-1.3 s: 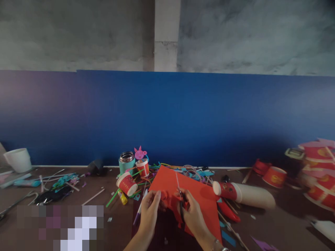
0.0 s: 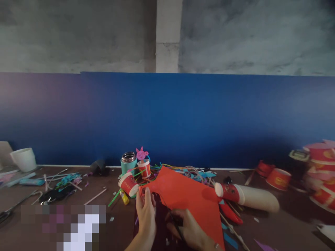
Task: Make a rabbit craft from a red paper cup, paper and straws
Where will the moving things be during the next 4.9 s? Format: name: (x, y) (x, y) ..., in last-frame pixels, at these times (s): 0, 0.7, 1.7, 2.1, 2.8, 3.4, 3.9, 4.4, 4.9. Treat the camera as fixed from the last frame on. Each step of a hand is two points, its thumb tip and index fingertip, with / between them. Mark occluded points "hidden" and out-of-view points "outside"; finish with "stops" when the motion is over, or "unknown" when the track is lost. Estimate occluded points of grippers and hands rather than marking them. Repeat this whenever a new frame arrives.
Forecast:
black-handled scissors: (177, 222) (176, 210) (180, 205) (177, 208) stops
small red paper piece: (150, 188) (165, 199) (167, 199) (167, 196) stops
left hand: (148, 187)/(147, 189) (162, 192)/(160, 199) (166, 194)/(165, 198) (168, 194)/(167, 197) (168, 195)/(167, 198) (170, 196)/(169, 196) (168, 195)/(168, 196) (169, 195)/(169, 199) (168, 194)/(168, 200)
right hand: (169, 225)/(166, 227) (167, 210)/(168, 216) (173, 204)/(171, 206) (168, 211)/(169, 214) stops

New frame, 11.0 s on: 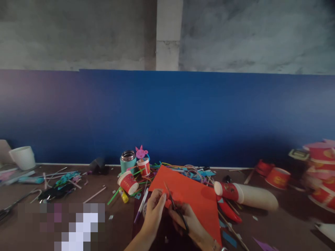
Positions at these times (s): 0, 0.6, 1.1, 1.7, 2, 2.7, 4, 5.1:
right hand: (167, 209)/(170, 216) (167, 211)/(166, 201) (168, 211)/(168, 195) (168, 210)/(168, 197) (167, 211)/(167, 197) (167, 210)/(167, 198) (168, 210)/(168, 199) (167, 212)/(165, 200)

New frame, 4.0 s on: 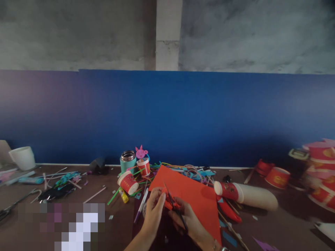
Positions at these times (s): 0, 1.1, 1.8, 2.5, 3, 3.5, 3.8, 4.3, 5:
black-handled scissors: (174, 208) (174, 208) (175, 209) (175, 210) (175, 209) (175, 209) (175, 210) (175, 210) (193, 194)
small red paper piece: (171, 204) (172, 205) (172, 205) (172, 205) (172, 205) (172, 204) (172, 205) (172, 205) (188, 195)
red paper circle: hidden hidden hidden hidden hidden hidden hidden (163, 197) (167, 210)
left hand: (165, 193)/(167, 198) (165, 193)/(167, 198) (165, 192)/(166, 194) (165, 192)/(166, 195) (165, 192)/(165, 193) (164, 191)/(164, 194) (165, 192)/(165, 196) (164, 192)/(164, 195) (166, 208)/(169, 211)
right hand: (168, 210)/(168, 198) (167, 211)/(165, 199) (167, 212)/(164, 202) (167, 212)/(164, 201) (167, 212)/(165, 200) (167, 213)/(165, 201) (167, 214)/(164, 202) (167, 214)/(164, 203) (187, 190)/(195, 181)

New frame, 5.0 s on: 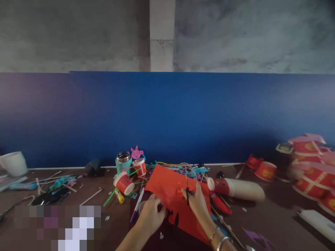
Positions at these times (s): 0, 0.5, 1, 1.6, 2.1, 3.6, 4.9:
black-handled scissors: (187, 191) (187, 192) (183, 194) (174, 201) stops
small red paper piece: (183, 192) (202, 188) stops
red paper circle: (163, 208) (163, 216) stops
red paper offcut: hidden (170, 196) (174, 199) (166, 192) (165, 190) (167, 192) (166, 193)
left hand: (161, 205)/(164, 209) (168, 198)/(169, 190) unknown
right hand: (182, 187)/(189, 178) (181, 188)/(184, 184) (174, 193)/(177, 185) (167, 201)/(165, 202) (168, 199)/(168, 203) (169, 198)/(171, 204) (168, 199)/(171, 205)

